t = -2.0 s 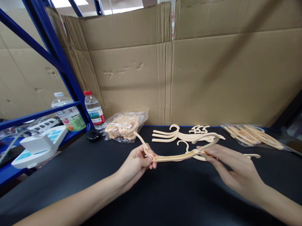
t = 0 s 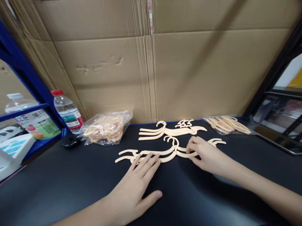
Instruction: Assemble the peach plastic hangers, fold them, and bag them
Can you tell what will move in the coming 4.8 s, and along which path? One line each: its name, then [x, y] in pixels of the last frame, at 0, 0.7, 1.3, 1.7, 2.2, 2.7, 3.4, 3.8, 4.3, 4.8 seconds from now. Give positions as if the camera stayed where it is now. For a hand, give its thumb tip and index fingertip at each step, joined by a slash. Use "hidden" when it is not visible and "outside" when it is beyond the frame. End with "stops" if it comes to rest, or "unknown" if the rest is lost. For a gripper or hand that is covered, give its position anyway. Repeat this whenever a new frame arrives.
small peach hanger end piece: [128, 158] [122, 156] [129, 157] [127, 157] stops
small peach hanger end piece: [189, 124] [189, 124] [189, 124] [189, 124] [189, 124] [189, 124] [189, 124] [188, 123] [183, 116] [142, 160]
left hand: [159, 193]/[164, 162] [143, 161]/[153, 157] [136, 159]/[137, 150] [146, 168]/[151, 149] [157, 183]/[160, 155] [155, 190]/[171, 171] [154, 191]/[168, 178] [153, 194]/[169, 180] [156, 189]/[167, 174] [152, 160]/[152, 166]
right hand: [193, 155]/[188, 155] [188, 156]/[181, 155] [187, 153]/[183, 152] [201, 148]/[192, 139] [213, 145]/[204, 141] [214, 133]/[207, 134] [199, 125]/[196, 127] [185, 124]/[186, 123] [188, 117]/[187, 118] [160, 156]/[162, 157]

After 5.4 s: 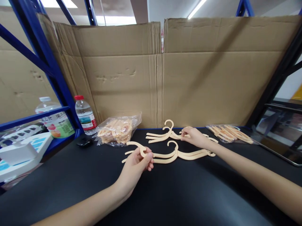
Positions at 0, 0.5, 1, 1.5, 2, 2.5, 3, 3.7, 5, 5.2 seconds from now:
peach plastic hanger: [171, 132] [188, 136] [193, 144] [194, 146] [192, 149] [191, 151] [188, 149] [187, 135] [179, 155] [180, 153]
small peach hanger end piece: [141, 148] [137, 144] [144, 145] [146, 145] [145, 147] [143, 147] [142, 148] [137, 149] [139, 157] [140, 154]
left hand: [155, 152]/[152, 154] [152, 148]/[149, 148] [153, 152]/[151, 153] [154, 155]/[153, 157] [155, 157]/[151, 160] [155, 160]/[149, 160] [154, 161]/[148, 159] [154, 152]/[148, 157] [167, 191]/[166, 160] [166, 187]/[165, 158]
right hand: [182, 137]/[183, 138] [197, 143]/[192, 140] [199, 148]/[195, 146] [200, 149]/[196, 148] [200, 151]/[195, 150] [199, 153]/[195, 153] [199, 153]/[194, 151] [198, 149]/[192, 145] [189, 164]/[187, 148] [189, 163]/[187, 148]

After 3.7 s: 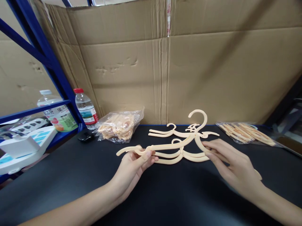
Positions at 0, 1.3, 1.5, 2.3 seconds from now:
peach plastic hanger: [196, 134] [186, 155] [187, 153] [188, 151]
small peach hanger end piece: [135, 149] [139, 157] [141, 153] [143, 151]
left hand: [155, 154]/[148, 158] [170, 198]/[169, 161] [169, 193]/[168, 159] [169, 185]/[169, 155]
right hand: [208, 152]/[202, 146] [197, 167]/[194, 148] [196, 166]/[194, 148] [196, 162]/[193, 144]

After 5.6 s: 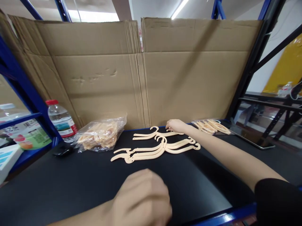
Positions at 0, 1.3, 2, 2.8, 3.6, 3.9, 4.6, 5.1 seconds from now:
peach plastic hanger: [157, 134] [156, 135] [166, 117] [175, 142] [173, 145] [174, 143] [174, 139] [176, 139]
small peach hanger end piece: [169, 129] [142, 155] [132, 146] [127, 150] [128, 160] [124, 153] [128, 144] [129, 147]
left hand: [162, 209]/[167, 200] [150, 156]/[150, 162] [143, 153]/[141, 155] [136, 155]/[135, 157] [141, 165]/[136, 166] [136, 159]/[133, 160] [137, 154]/[135, 154] [138, 156]/[136, 157]
right hand: [169, 129]/[167, 130] [168, 133]/[166, 133] [178, 124]/[173, 121] [182, 144]/[179, 145] [183, 147]/[177, 148] [184, 144]/[179, 145] [183, 144]/[181, 146] [182, 145]/[182, 145]

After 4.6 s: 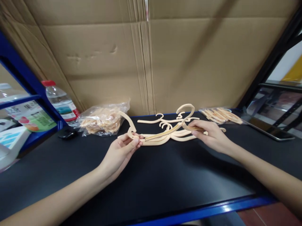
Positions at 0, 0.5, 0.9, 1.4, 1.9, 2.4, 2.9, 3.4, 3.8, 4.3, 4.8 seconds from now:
peach plastic hanger: [182, 124] [183, 124] [185, 126] [183, 130] [179, 135] [178, 130] [180, 120] [169, 137] [170, 139] [171, 138] [171, 140]
small peach hanger end piece: [132, 127] [132, 131] [133, 134] [136, 137] [131, 140] [120, 139] [125, 134] [122, 151] [125, 145] [127, 144] [122, 147]
left hand: [141, 138]/[139, 139] [142, 141]/[140, 142] [144, 144]/[142, 143] [145, 147]/[142, 148] [144, 153]/[136, 151] [141, 145]/[135, 145] [152, 156]/[146, 161] [160, 187]/[166, 157] [159, 182]/[164, 153] [158, 177]/[164, 151] [157, 180]/[168, 164]
right hand: [193, 130]/[189, 132] [191, 131]/[190, 132] [194, 131]/[192, 132] [193, 132]/[189, 133] [192, 136]/[187, 137] [191, 138]/[185, 136] [190, 134]/[186, 132] [188, 144]/[182, 146] [191, 142]/[189, 146] [192, 140]/[189, 141] [190, 116]/[186, 117]

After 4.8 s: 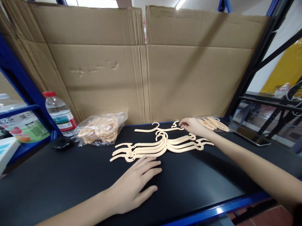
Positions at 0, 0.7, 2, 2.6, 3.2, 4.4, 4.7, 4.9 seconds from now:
peach plastic hanger: [157, 128] [157, 128] [157, 130] [162, 120] [182, 137] [180, 149] [181, 151] [180, 153]
small peach hanger end piece: [175, 124] [174, 124] [140, 159] [133, 159] [126, 146] [132, 153] [131, 153] [130, 152]
left hand: [154, 188]/[164, 172] [155, 190]/[165, 180] [149, 159]/[147, 166] [148, 160]/[141, 164] [139, 150]/[137, 154] [144, 164]/[140, 166] [144, 166]/[136, 167] [143, 163]/[134, 165]
right hand: [184, 125]/[180, 127] [172, 126]/[172, 127] [169, 129]/[167, 128] [172, 125]/[172, 124] [185, 142]/[190, 150] [186, 150]/[184, 153] [185, 152]/[182, 153] [185, 154]/[181, 157]

